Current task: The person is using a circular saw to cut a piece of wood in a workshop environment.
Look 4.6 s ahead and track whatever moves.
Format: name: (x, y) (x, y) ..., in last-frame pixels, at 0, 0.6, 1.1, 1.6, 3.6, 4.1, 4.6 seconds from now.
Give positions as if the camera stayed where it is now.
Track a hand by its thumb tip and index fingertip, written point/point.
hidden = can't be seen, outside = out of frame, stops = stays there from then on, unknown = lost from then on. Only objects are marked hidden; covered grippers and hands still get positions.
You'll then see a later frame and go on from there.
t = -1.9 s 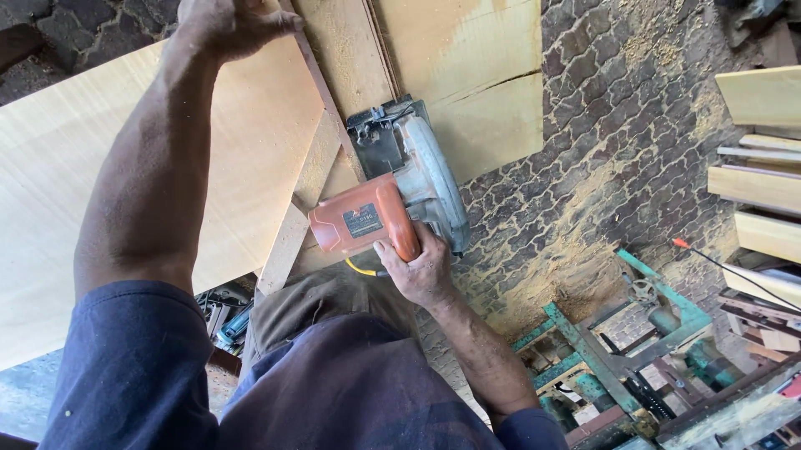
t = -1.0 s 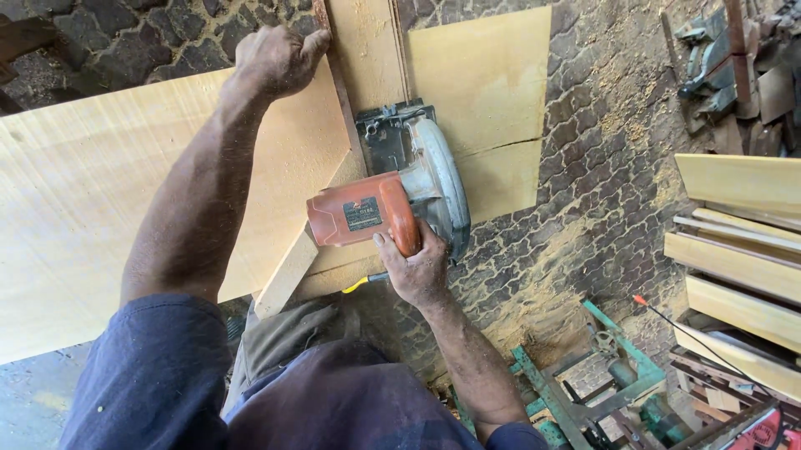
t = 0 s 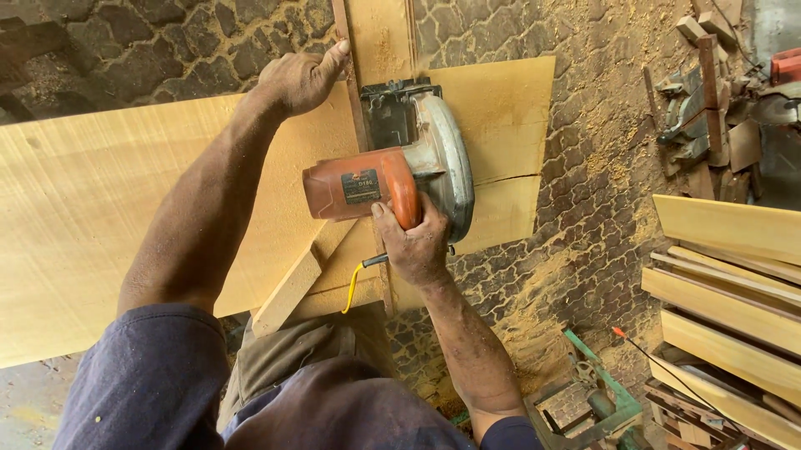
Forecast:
orange circular saw: (394, 175) (385, 140) (388, 120) (383, 96) hidden (483, 369) outside
wooden saw guide jig: (382, 75) (375, 39) (368, 21) outside (401, 260) outside outside
left hand: (344, 50)/(333, 80) (338, 39)/(331, 66) (329, 26)/(320, 62) (313, 17)/(313, 48) (346, 347)/(337, 341) outside outside
right hand: (379, 208)/(389, 209) (371, 168)/(381, 173) (364, 148)/(377, 149) (354, 123)/(373, 125) unknown

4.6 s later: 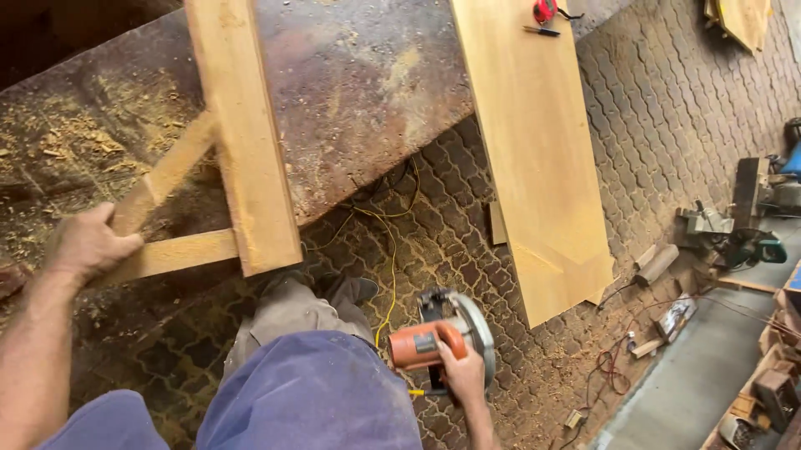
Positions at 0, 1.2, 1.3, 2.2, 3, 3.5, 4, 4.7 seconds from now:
orange circular saw: (444, 340) (353, 101) (335, 118) (308, 151) (419, 199) stops
wooden saw guide jig: (244, 138) outside outside (172, 175) hidden hidden hidden hidden
left hand: (143, 246)/(129, 234) (74, 268)/(60, 282) (75, 266)/(60, 280) (105, 282)/(87, 283) (459, 332)/(448, 315) (571, 300)/(553, 274) (562, 300)/(551, 270) (600, 289)/(566, 280)
right hand: (440, 346)/(442, 352) (313, 165)/(306, 149) (311, 182)/(307, 171) (262, 228)/(261, 215) (474, 443)/(481, 431) outside (576, 441)/(571, 437) (650, 379)/(643, 377)

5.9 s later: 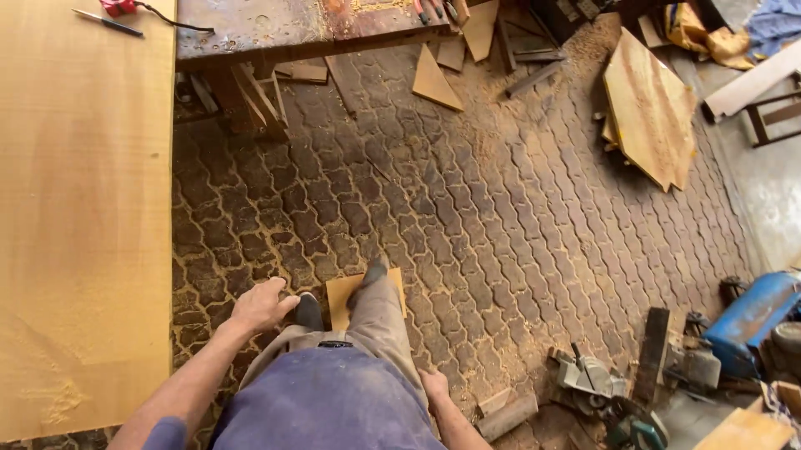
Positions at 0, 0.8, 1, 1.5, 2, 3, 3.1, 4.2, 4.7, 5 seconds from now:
small white glue bottle: hidden outside outside (251, 169) (166, 386) outside outside outside outside (57, 430)
left hand: (298, 303)/(282, 296) (319, 229)/(317, 249) (328, 250)/(326, 267) (248, 203)/(238, 217) (173, 369)/(183, 369) outside outside outside outside (57, 430)/(69, 432)
right hand: (420, 367)/(420, 367) outside outside (253, 164)/(234, 155) (167, 319)/(104, 327) (108, 424)/(59, 447) (73, 431)/(9, 442) (74, 320)/(3, 295) (53, 307)/outside (50, 308)/outside

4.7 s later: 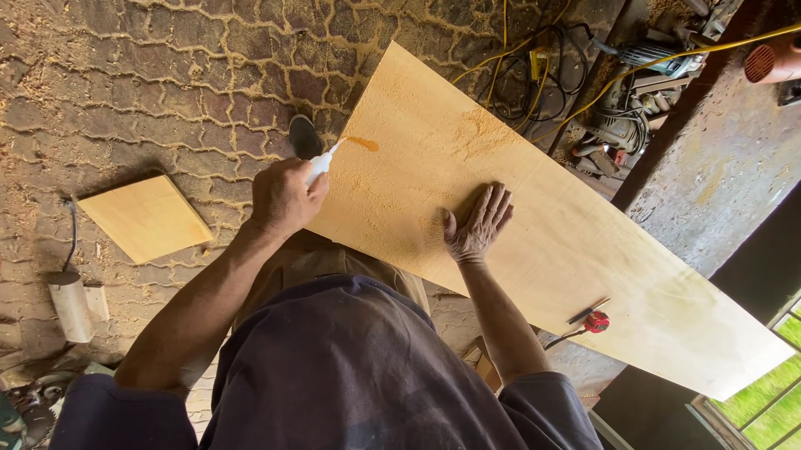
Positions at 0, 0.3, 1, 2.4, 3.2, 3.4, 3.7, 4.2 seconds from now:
small white glue bottle: (318, 165) (344, 180) (322, 170) (337, 171) (322, 162) (323, 164) (357, 181) (354, 178)
left hand: (325, 175)/(317, 170) (344, 185)/(335, 186) (326, 181)/(319, 174) (340, 180)/(328, 186) (325, 172)/(313, 175) (326, 175)/(315, 176) (356, 189)/(350, 183) (359, 189)/(348, 187)

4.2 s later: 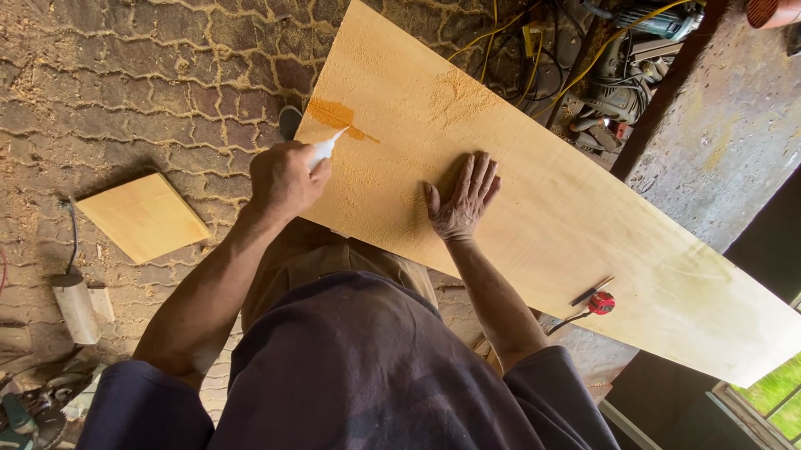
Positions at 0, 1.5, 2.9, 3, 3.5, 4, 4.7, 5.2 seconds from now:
small white glue bottle: (322, 150) (361, 159) (211, 130) (257, 133) (438, 313) (476, 391) (499, 417) (518, 441)
red tape measure: (602, 302) (602, 302) (602, 302) (602, 302) (602, 302) (602, 302) (577, 312) (569, 326)
dark marking pen: (591, 291) (591, 291) (591, 291) (591, 291) (591, 291) (591, 291) (571, 296) hidden
left hand: (328, 162)/(317, 160) (356, 165)/(342, 168) (224, 150)/(208, 163) (260, 148)/(241, 165) (431, 317)/(440, 306) (512, 380)/(516, 361) (572, 331)/(581, 320) (565, 343)/(569, 343)
right hand: (428, 183)/(474, 156) (427, 242)/(472, 236) (338, 187)/(340, 143) (345, 164)/(381, 122) (436, 324)/(439, 315) (479, 396)/(480, 395) (507, 421)/(504, 422) (522, 445)/(521, 448)

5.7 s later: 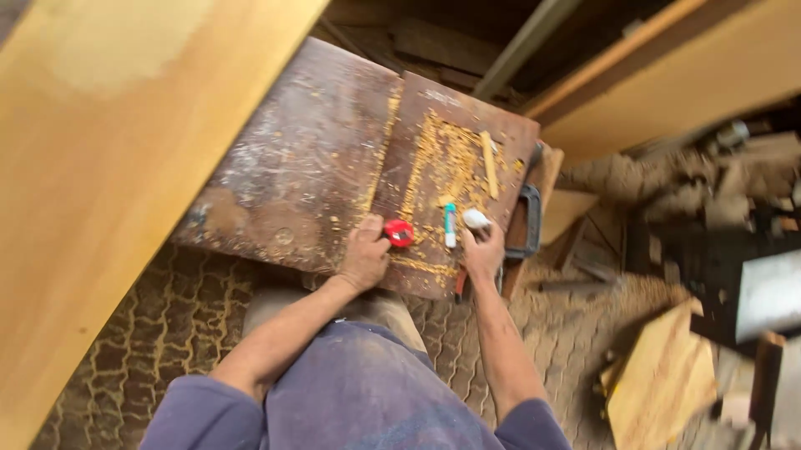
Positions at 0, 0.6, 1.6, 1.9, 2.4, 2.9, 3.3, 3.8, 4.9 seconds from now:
left hand: (382, 252)/(382, 240) (243, 351)/(236, 352) outside outside outside unknown
right hand: (464, 232)/(482, 221) (345, 286)/(341, 280) outside outside outside outside outside outside outside

